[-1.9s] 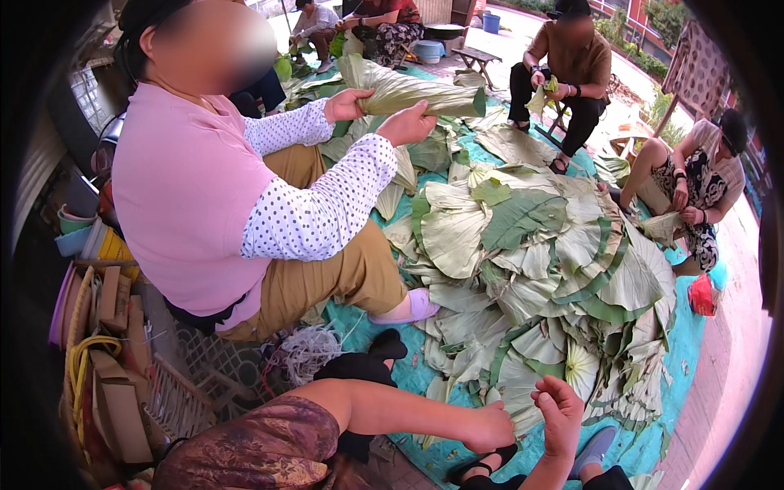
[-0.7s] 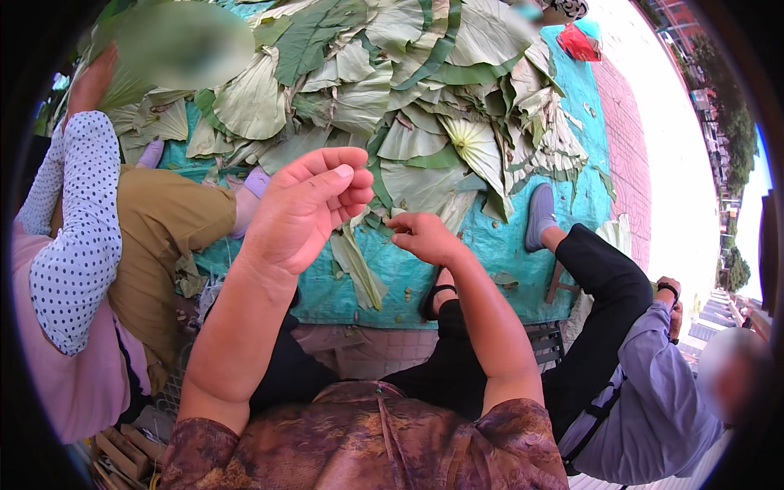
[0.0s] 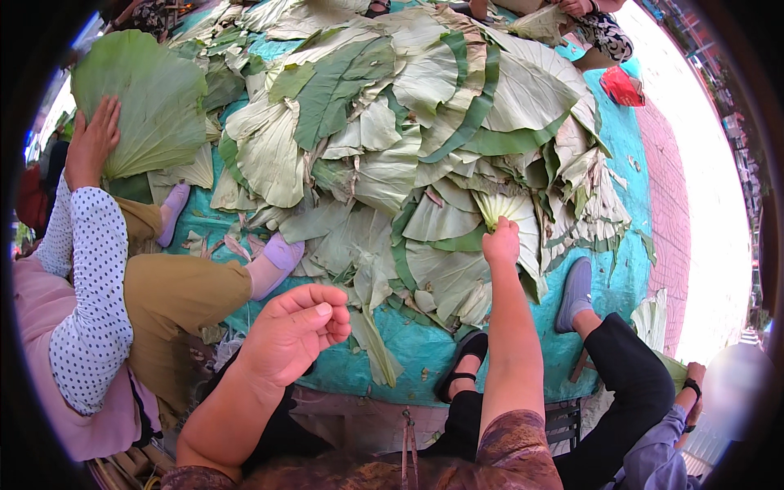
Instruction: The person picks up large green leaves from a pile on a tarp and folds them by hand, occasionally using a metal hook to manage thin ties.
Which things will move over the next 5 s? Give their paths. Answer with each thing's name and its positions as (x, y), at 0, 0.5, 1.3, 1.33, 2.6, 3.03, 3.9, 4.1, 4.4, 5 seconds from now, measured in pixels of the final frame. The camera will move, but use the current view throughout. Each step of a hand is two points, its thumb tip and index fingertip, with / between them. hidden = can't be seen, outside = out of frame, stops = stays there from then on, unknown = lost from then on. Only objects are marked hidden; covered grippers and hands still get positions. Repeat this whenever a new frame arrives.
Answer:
large fan-shaped lotus leaf: (517, 224) (519, 220) (444, 285) (433, 285) (367, 419) (360, 431) (360, 403) (381, 398) (399, 394) (354, 377)
left hand: (324, 308)/(338, 298) (334, 309)/(350, 297) (316, 301)/(319, 269) (305, 294)/(308, 263) (318, 309)/(317, 286) (306, 310)/(308, 294) (240, 291)/(292, 282) (257, 269)/(328, 275) (301, 333)/(346, 301) (335, 348)/(360, 311)
right hand: (488, 237)/(501, 220) (498, 224)/(503, 218) (553, 326)/(553, 297) (552, 328)/(553, 299) (564, 383)/(571, 339) (548, 357)/(552, 324) (566, 346)/(564, 323) (575, 343)/(571, 316) (576, 334)/(570, 310) (564, 331)/(553, 304)

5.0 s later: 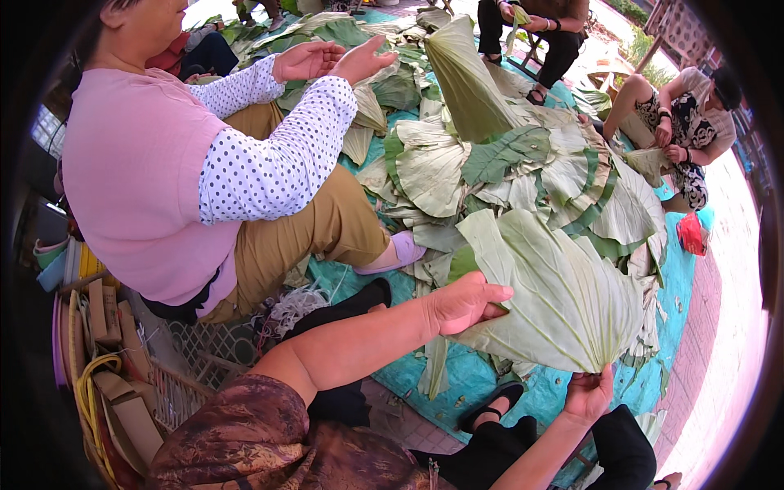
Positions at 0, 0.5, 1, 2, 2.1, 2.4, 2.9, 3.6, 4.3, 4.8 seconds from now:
large fan-shaped lotus leaf: (554, 292) (542, 306) (539, 306) (545, 305) (544, 305) (544, 305) (550, 307) (554, 313) (560, 311) (564, 311)
left hand: (511, 295)/(525, 284) (505, 313)/(509, 302) (497, 313)/(504, 300) (498, 314)/(507, 301) (498, 314)/(506, 301) (498, 314)/(507, 301) (499, 311)/(505, 296) (491, 290)/(476, 259) stops

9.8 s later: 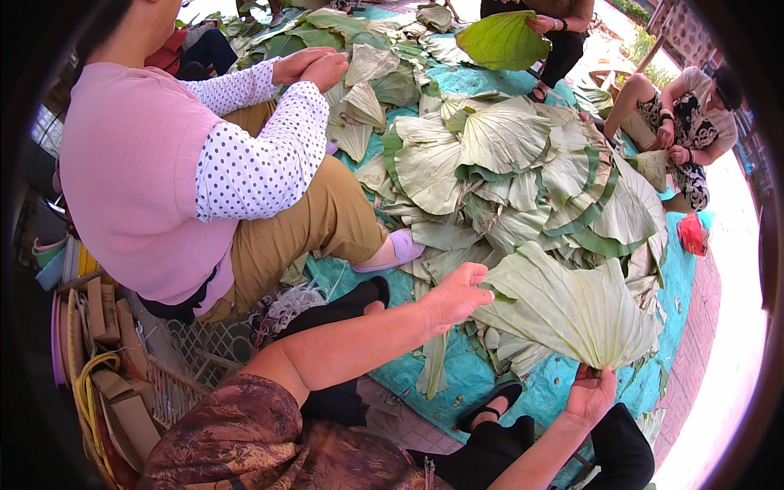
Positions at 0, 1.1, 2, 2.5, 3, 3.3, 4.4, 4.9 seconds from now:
large fan-shaped lotus leaf: (571, 306) (568, 306) (573, 320) (574, 320) (572, 314) (568, 310) (584, 306) (558, 293)

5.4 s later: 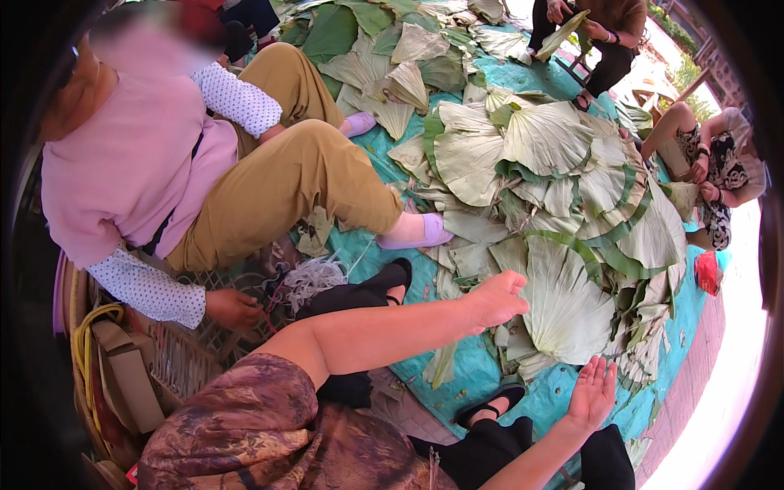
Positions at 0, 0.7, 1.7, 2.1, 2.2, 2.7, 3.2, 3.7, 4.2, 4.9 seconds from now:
left hand: (527, 308)/(523, 285) (559, 317)/(553, 294) (559, 347)/(568, 324) (566, 367)/(564, 359) (565, 366)/(564, 357) (558, 374)/(559, 364) stops
right hand: (612, 372)/(613, 361) (609, 365)/(608, 349) (601, 357)/(596, 338) (594, 345)/(580, 330) (592, 344)/(579, 329) (589, 351)/(578, 335) stops

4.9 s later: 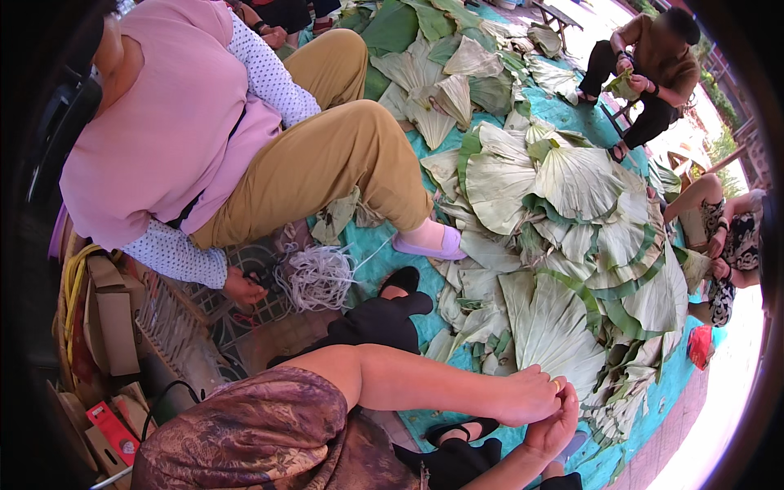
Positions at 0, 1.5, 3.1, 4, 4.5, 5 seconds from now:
narrow torn leaf strip: (440, 345) (440, 345) (440, 345) (440, 345) (440, 345) (492, 356)
left hand: (542, 412)/(539, 403) (544, 408)/(543, 398) (363, 388)/(393, 372) (346, 328)/(365, 318) (401, 285)/(415, 272) (417, 338)/(436, 325)
right hand: (573, 399)/(567, 383) (576, 398)/(571, 380) (502, 402)/(509, 394) (424, 384)/(433, 374) (442, 346)/(457, 338) (484, 369)/(493, 363)

